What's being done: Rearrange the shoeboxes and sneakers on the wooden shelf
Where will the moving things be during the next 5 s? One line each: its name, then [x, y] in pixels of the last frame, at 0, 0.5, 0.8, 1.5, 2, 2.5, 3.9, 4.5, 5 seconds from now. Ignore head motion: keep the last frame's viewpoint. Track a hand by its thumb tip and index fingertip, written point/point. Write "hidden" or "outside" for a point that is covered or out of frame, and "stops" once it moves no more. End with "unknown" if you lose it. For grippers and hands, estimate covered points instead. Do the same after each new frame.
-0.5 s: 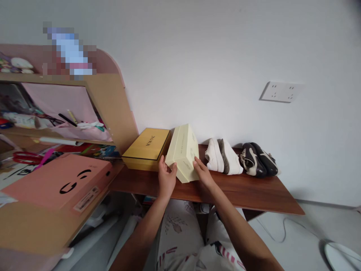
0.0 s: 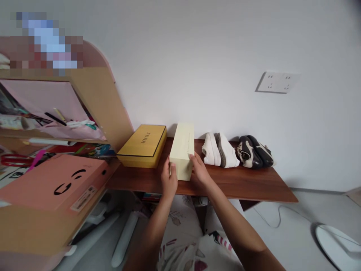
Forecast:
black sneaker with cream laces: [248, 152] [248, 152] [248, 152] [248, 152] [248, 152] [248, 152] [248, 152] [246, 151] [240, 147]
left hand: [173, 164]/[170, 157] [168, 168]/[173, 167] [165, 165]/[167, 165] [166, 157]/[166, 159] [202, 167]/[198, 160] [218, 160]/[210, 157] [215, 161]/[214, 154] [255, 164]/[248, 160] [253, 162]/[248, 157]

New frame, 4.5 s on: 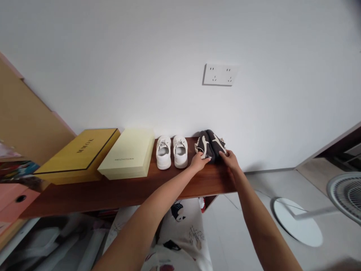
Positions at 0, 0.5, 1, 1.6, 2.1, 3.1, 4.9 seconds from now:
yellow shoebox with black trim: [81, 154] [81, 154] [81, 154] [81, 154] [81, 154] [63, 148] [78, 156]
black sneaker with cream laces: [204, 147] [198, 143] [197, 144] [196, 141] [199, 149] stops
black sneaker with cream laces: [218, 145] [214, 141] [212, 142] [209, 139] [214, 149] stops
left hand: [210, 160]/[205, 156] [208, 158]/[205, 153] [207, 160]/[207, 157] [205, 150]/[207, 145] [132, 204]/[130, 214] [62, 160]/[49, 160] [156, 159]/[154, 157]
right hand: [220, 152]/[223, 152] [215, 154]/[216, 149] [213, 158]/[214, 153] [209, 148]/[208, 143] [160, 197]/[161, 198] [117, 160]/[128, 161] [188, 161]/[193, 160]

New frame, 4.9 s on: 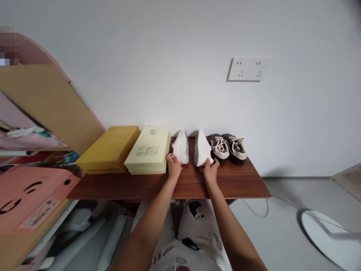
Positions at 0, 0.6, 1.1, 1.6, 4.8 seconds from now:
left hand: [176, 156]/[173, 154] [228, 154]/[226, 152] [225, 160]/[217, 149] [95, 179]/[91, 179] [92, 166]/[95, 165]
right hand: [208, 160]/[212, 159] [244, 153]/[249, 154] [250, 158]/[255, 155] [253, 162]/[257, 159] [98, 156]/[113, 146]

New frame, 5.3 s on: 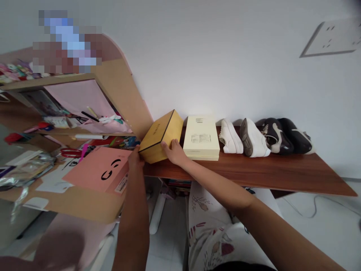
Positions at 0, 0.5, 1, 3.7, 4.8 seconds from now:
right hand: [162, 142]/[167, 145] [172, 145]/[174, 149] [173, 142]/[175, 146] unknown

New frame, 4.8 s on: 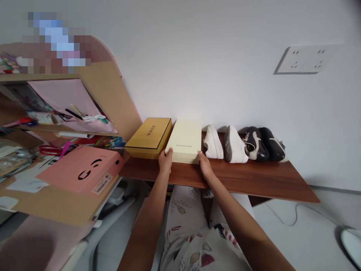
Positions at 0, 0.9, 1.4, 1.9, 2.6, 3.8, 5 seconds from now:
white sneaker: [235, 145] [236, 145] [234, 143] [230, 141] [228, 143] stops
left hand: [171, 150]/[171, 152] [217, 156]/[207, 150] [221, 154]/[215, 145] [220, 155]/[219, 147] [218, 156]/[218, 148] [265, 159]/[258, 152] [262, 161]/[262, 156]
right hand: [200, 153]/[195, 152] [238, 159]/[243, 156] [233, 157]/[236, 152] [230, 156]/[229, 149] [227, 158]/[225, 150] unknown

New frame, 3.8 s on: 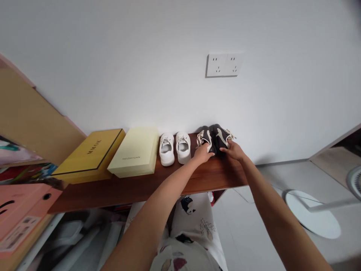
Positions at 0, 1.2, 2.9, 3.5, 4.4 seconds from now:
yellow shoebox with black trim: [91, 154] [91, 154] [85, 156] [80, 158] [90, 157]
left hand: [214, 155]/[209, 149] [213, 157]/[213, 152] [75, 169]/[70, 170] [90, 184]/[93, 182] [96, 184]/[89, 179]

